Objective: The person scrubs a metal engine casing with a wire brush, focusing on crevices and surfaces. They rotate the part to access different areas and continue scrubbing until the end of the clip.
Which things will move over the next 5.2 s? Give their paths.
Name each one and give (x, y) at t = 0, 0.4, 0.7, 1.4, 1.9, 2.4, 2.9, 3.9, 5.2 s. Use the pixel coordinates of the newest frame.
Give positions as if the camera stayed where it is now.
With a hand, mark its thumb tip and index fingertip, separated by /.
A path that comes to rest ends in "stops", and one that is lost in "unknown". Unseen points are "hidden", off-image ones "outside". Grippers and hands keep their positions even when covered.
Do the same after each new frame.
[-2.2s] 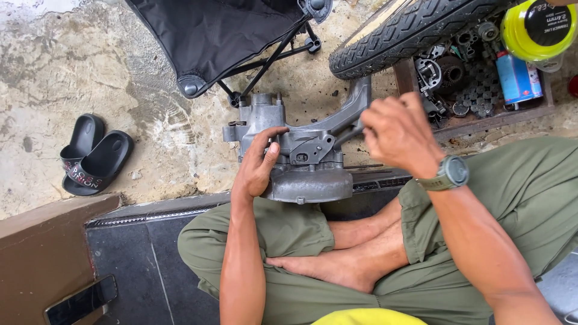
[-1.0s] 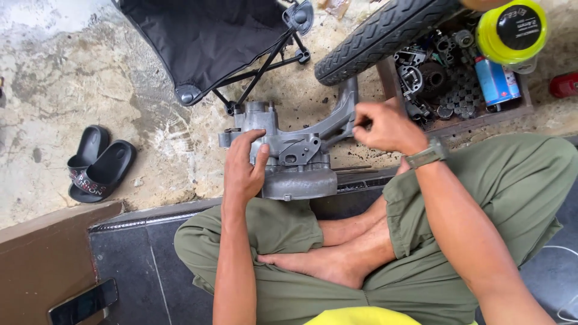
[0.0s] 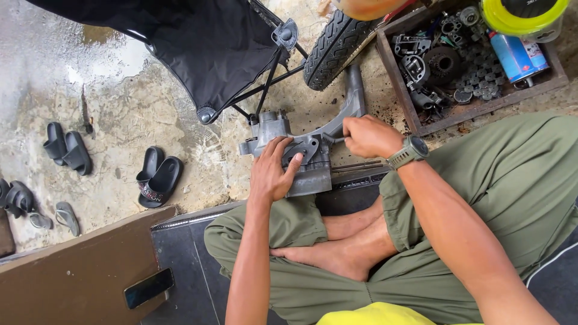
grey metal engine casing: (303, 150) (303, 151) (302, 151) (301, 149) (294, 145) (292, 147) (290, 139) (275, 154) (265, 163)
black-handled wire brush: (338, 139) (330, 139) (330, 133) (352, 108) (356, 86) (362, 82) (360, 81) (359, 86) (351, 103)
left hand: (301, 154)/(293, 139) (299, 154)/(292, 138) (296, 153)/(291, 137) (288, 161)/(288, 139) (305, 201)/(295, 159) (303, 186)/(291, 172) (288, 177)/(287, 154) (214, 183)/(227, 172) (179, 186)/(202, 174)
right hand: (346, 138)/(349, 145) (338, 145)/(345, 146) (339, 140)/(342, 140) (355, 117)/(362, 126) (350, 95)/(364, 101) (345, 103)/(360, 99) (340, 101)/(359, 98) (336, 111)/(357, 105) (320, 122)/(347, 121)

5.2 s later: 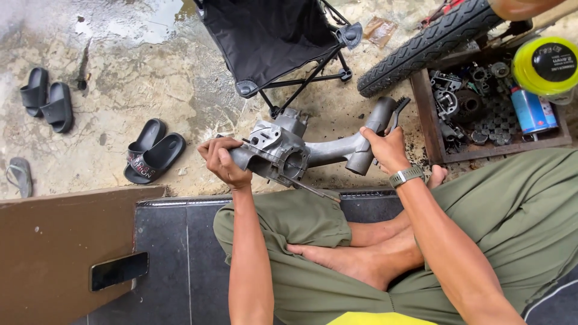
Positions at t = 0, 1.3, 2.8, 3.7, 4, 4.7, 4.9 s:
grey metal engine casing: (305, 153) (325, 151) (313, 151) (309, 149) (310, 149) (312, 144) (313, 141)
black-handled wire brush: (396, 116) (429, 118) (414, 121) (339, 160) (331, 158) (319, 162) (320, 154)
left hand: (222, 151)/(242, 147) (254, 128)/(260, 142) (281, 132)/(270, 119) (278, 133)/(269, 125) stops
right hand: (362, 127)/(384, 133) (387, 127)/(412, 135) (382, 132)/(403, 133) (358, 171)/(349, 159) (337, 162)/(343, 156) (317, 158)/(314, 157) (319, 149)/(314, 150)

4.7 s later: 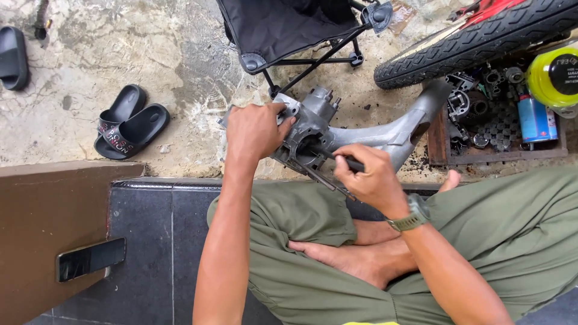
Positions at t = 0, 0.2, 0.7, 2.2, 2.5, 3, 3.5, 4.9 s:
black-handled wire brush: (340, 160) (341, 151) (335, 148) (330, 145) (332, 146) (344, 156) (331, 151) (347, 157)
left hand: (288, 122)/(283, 111) (288, 121)/(283, 111) (290, 121)/(287, 111) (287, 120)/(287, 110) (286, 119)/(287, 110) (283, 122)/(285, 112) (278, 120)/(282, 111) (274, 122)/(277, 110)
right hand: (337, 155)/(333, 154) (340, 146)/(334, 146) (332, 148)/(326, 147) (326, 144)/(323, 147) (329, 144)/(324, 147) (344, 154)/(339, 158) (327, 154)/(320, 154) (345, 158)/(338, 151)

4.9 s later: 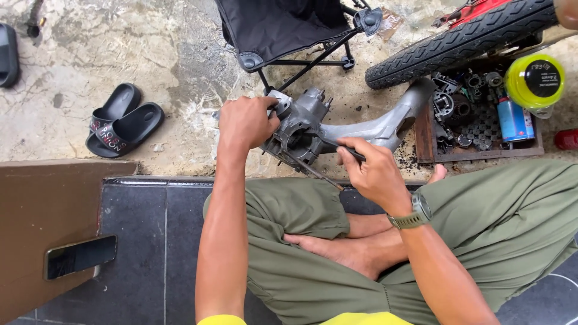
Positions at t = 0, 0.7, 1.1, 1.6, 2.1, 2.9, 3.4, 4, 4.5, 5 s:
black-handled wire brush: (343, 148) (366, 147) (343, 155) (340, 147) (332, 150) (348, 158) (338, 141) (336, 140) (331, 156) (331, 155)
right hand: (341, 149)/(334, 142) (369, 151)/(363, 148) (351, 161)/(344, 155) (346, 149)/(338, 144) (334, 150)/(329, 148) (357, 168)/(354, 157) (344, 161)/(340, 147) (339, 162)/(338, 145) (334, 183)/(333, 163) (331, 178)/(331, 151)

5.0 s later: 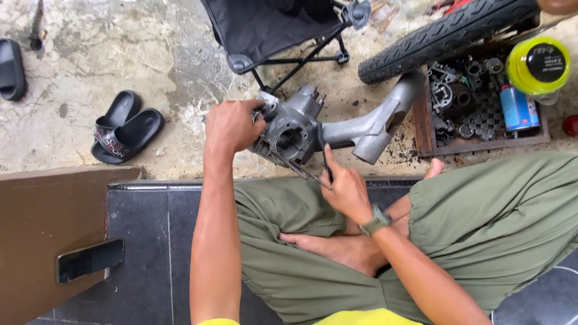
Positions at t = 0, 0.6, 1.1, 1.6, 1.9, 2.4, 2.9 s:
black-handled wire brush: (324, 154) (325, 153) (324, 151) (321, 157) (320, 154) (320, 145) (314, 160)
right hand: (325, 177)/(324, 150) (324, 174)/(326, 146) (326, 178)/(327, 148) (319, 183)/(323, 156) (315, 183)/(319, 156) (320, 178)/(322, 148) (320, 191)/(318, 161)

